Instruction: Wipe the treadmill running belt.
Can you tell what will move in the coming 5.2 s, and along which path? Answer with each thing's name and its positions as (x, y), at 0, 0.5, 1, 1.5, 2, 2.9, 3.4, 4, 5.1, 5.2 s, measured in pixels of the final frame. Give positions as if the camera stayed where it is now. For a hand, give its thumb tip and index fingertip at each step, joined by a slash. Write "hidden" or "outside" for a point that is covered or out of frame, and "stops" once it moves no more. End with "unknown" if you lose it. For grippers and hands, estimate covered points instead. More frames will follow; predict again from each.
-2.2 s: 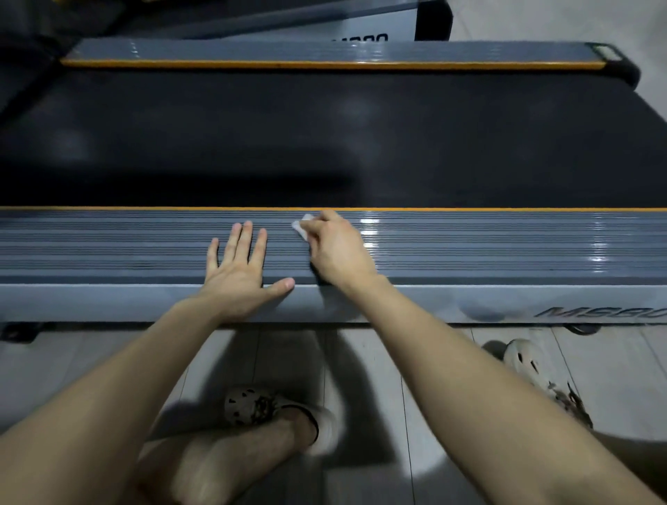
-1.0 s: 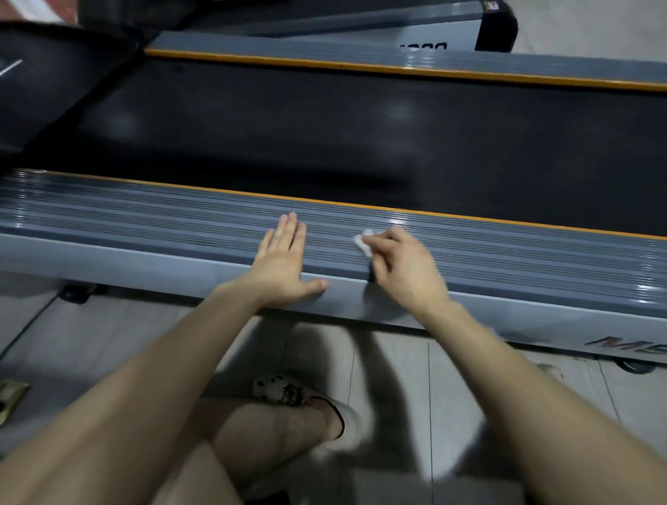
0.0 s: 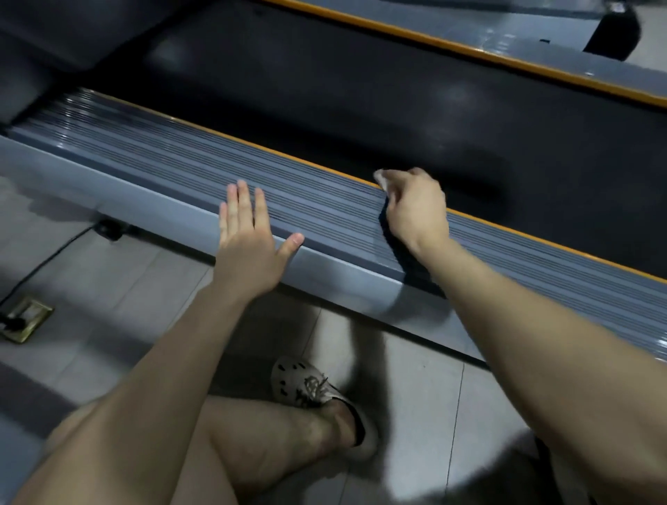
white cleaning wipe: (382, 179) (311, 197) (280, 182) (257, 165) (182, 186) (153, 128) (136, 112) (194, 153) (369, 239) (365, 230)
left hand: (300, 228)/(253, 187) (301, 227)/(249, 181) (265, 216)/(190, 172) (241, 212)/(171, 179) (222, 212)/(143, 175) (209, 215)/(137, 183) (171, 239)/(131, 183) (186, 225)/(142, 183) (351, 232)/(379, 210) (359, 245)/(378, 220)
right hand: (390, 177)/(379, 169) (323, 209)/(301, 190) (295, 202)/(268, 190) (256, 187)/(261, 154) (206, 214)/(188, 184) (149, 149)/(151, 122) (125, 134)/(127, 113) (193, 194)/(197, 153) (426, 265)/(426, 249) (418, 275)/(412, 235)

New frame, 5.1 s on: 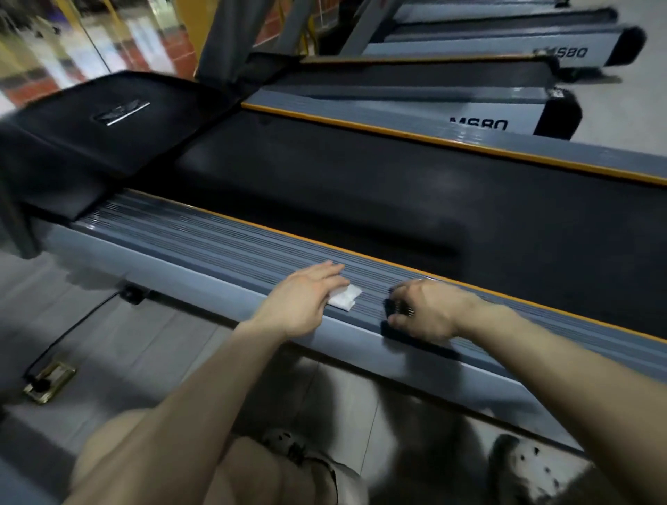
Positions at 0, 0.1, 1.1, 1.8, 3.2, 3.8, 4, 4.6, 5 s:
white cleaning wipe: (344, 297) (341, 290) (166, 233) (95, 213) (205, 228) (142, 229) (158, 235) (196, 259) (155, 249)
left hand: (328, 292)/(351, 273) (336, 302)/(351, 281) (187, 247)/(173, 228) (132, 221)/(107, 210) (219, 239)/(216, 223) (159, 226)/(151, 221) (178, 242)/(171, 226) (194, 272)/(199, 253) (150, 266)/(160, 246)
right hand: (389, 317)/(393, 303) (382, 326)/(379, 292) (221, 278)/(248, 235) (196, 266)/(212, 225) (234, 281)/(242, 235) (233, 282)/(243, 231) (233, 283)/(243, 233) (234, 293)/(239, 266) (246, 288)/(244, 265)

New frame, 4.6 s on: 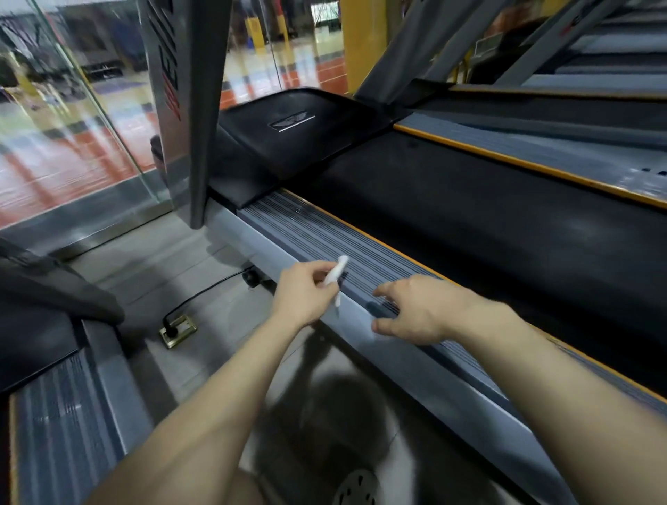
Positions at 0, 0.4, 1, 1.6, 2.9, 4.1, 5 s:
white cleaning wipe: (337, 273) (315, 258) (263, 128) outside hidden hidden hidden
left hand: (332, 285)/(340, 267) (307, 274)/(320, 256) (259, 144)/(270, 113) outside unknown
right hand: (374, 323)/(378, 293) (394, 325)/(391, 296) (396, 178)/(401, 171) outside unknown

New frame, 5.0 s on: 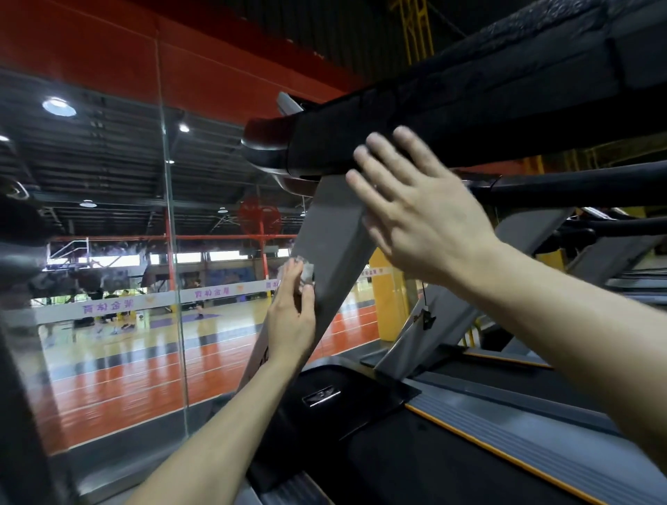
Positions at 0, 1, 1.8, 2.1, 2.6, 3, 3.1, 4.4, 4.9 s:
white cleaning wipe: (303, 272) (290, 307) (266, 358) (289, 335) (293, 335) (276, 371) (273, 375) (258, 371) (259, 415)
left hand: (307, 285)/(303, 259) (291, 323)/(286, 299) (269, 363)/(266, 344) (294, 352)/(289, 327) (297, 355)/(290, 327) (282, 385)/(273, 359) (277, 388)/(271, 365) (264, 370)/(263, 364) (257, 423)/(262, 406)
right hand: (364, 204)/(358, 151) (319, 318)/(314, 278) (330, 316)/(315, 279) (327, 319)/(315, 279) (331, 320)/(311, 282) (304, 427)/(294, 390) (304, 459)/(296, 429) (296, 486)/(297, 482) (289, 499)/(288, 497)

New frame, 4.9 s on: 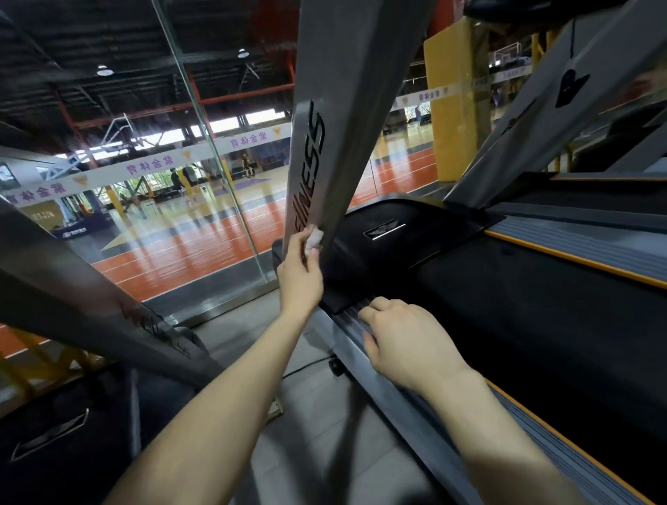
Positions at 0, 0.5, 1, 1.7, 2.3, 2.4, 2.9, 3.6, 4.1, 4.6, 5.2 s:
white cleaning wipe: (314, 239) (325, 351) (365, 400) (381, 403) (330, 338) (323, 334) (272, 207) (287, 174) (269, 166) (268, 168) (283, 235)
left hand: (313, 247)/(316, 229) (326, 355)/(331, 343) (351, 408)/(357, 401) (377, 404)/(376, 395) (334, 344)/(323, 325) (329, 340)/(317, 322) (315, 291)/(307, 273) (336, 270)/(313, 232) (324, 274)/(312, 234) (316, 274)/(307, 237) (314, 286)/(303, 251)
right hand: (366, 324)/(364, 321) (354, 382)/(353, 373) (400, 444)/(409, 441) (399, 418)/(403, 405) (335, 339)/(329, 313) (328, 335)/(323, 311) (291, 230)/(282, 217) (311, 234)/(293, 187) (289, 218)/(275, 178) (284, 221)/(270, 178) (299, 273)/(283, 241)

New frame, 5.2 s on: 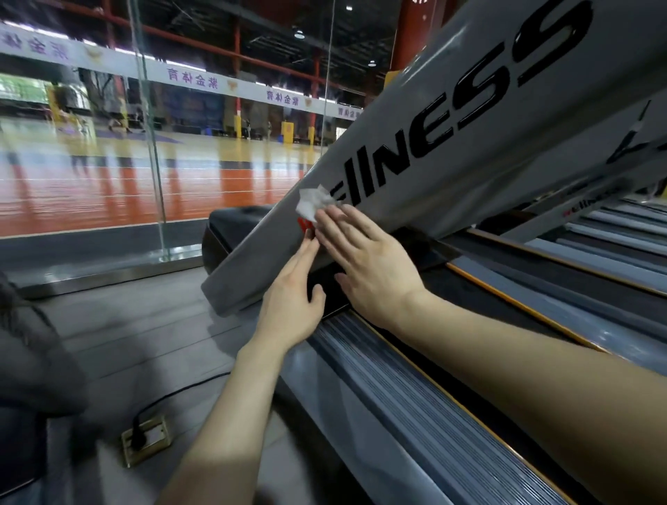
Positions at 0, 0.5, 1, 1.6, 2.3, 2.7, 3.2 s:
white cleaning wipe: (316, 203) (294, 194) (301, 210) (318, 226) (288, 235) (262, 254) (252, 278)
left hand: (318, 286)/(317, 234) (310, 295)/(302, 247) (274, 271)/(277, 239) (330, 249)/(314, 220) (292, 258)/(284, 222) (270, 271)/(263, 247) (259, 295)/(255, 274)
right hand: (324, 266)/(313, 212) (302, 256)/(291, 205) (320, 268)/(299, 222) (397, 269)/(369, 215) (320, 283)/(308, 236) (317, 292)/(294, 250) (295, 294)/(281, 257)

